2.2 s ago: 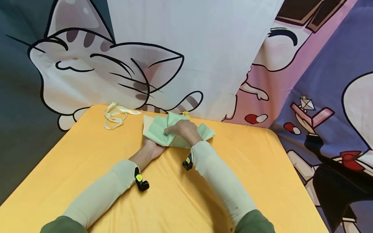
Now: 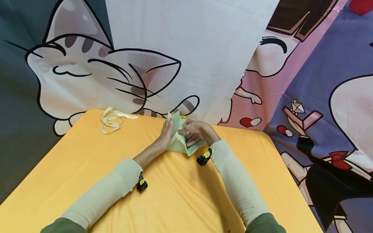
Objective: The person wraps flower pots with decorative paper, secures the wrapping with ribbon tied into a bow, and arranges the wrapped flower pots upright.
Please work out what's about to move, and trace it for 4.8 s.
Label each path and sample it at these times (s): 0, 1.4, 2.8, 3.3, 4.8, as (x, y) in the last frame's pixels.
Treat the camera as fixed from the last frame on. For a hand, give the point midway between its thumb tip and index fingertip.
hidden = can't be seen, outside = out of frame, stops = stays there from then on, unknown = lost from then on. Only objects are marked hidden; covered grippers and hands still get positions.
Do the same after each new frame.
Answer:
left hand: (170, 119) (176, 124) (178, 126) stops
right hand: (180, 131) (182, 126) (181, 125) (183, 121) (205, 132)

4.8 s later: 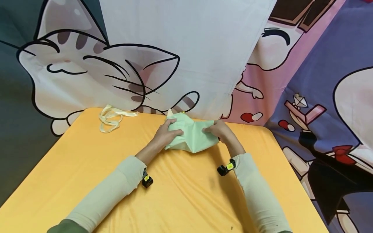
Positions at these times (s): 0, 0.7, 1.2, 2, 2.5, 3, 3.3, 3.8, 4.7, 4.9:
right hand: (206, 129) (202, 123) (208, 131) (189, 129) (207, 137) (206, 129) (202, 130) (201, 127) (189, 126) (184, 124)

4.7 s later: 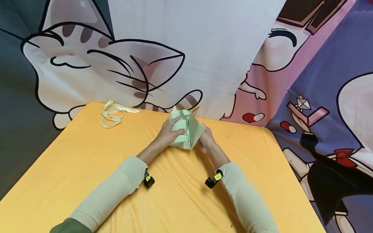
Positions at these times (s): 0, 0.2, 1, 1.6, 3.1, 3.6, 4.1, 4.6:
flower pot wrapped in mint green paper: (185, 130) (182, 130) (179, 130) (178, 131) stops
left hand: (181, 122) (181, 122) (180, 122) (174, 121) (174, 119) (172, 123) (182, 114) (176, 111)
right hand: (192, 124) (187, 122) (187, 113) (186, 113) (182, 116) stops

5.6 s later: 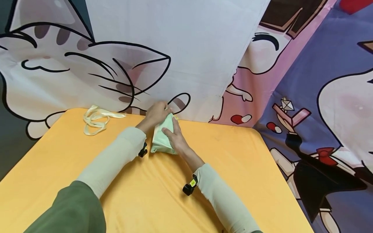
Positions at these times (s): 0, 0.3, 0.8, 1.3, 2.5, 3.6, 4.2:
flower pot wrapped in mint green paper: (164, 135) (164, 135) (164, 133) (166, 133) (166, 139) (166, 154) (166, 154)
left hand: (169, 111) (167, 110) (162, 128) (161, 139) (164, 143) (160, 157) (135, 128)
right hand: (169, 121) (168, 121) (168, 121) (170, 125) (169, 144) (165, 162) (164, 164)

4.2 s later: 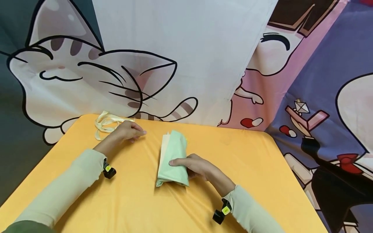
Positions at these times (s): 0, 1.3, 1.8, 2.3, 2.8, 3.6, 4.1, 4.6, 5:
cream ribbon: (107, 123) (110, 124) (119, 124) (130, 125) (131, 125) (137, 125) (128, 125) stops
left hand: (143, 133) (139, 122) (164, 121) (181, 122) (161, 124) (145, 111) (96, 113) unknown

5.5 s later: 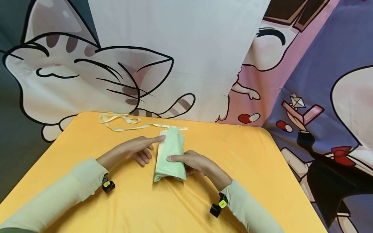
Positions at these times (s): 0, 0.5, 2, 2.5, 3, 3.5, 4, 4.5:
cream ribbon: (128, 122) (128, 122) (128, 122) (128, 123) (136, 126) (154, 127) (163, 128) (169, 127)
left hand: (158, 145) (168, 157) stops
right hand: (169, 164) (169, 163) (182, 127) (185, 134) (208, 137) (229, 139) (248, 140) (251, 137)

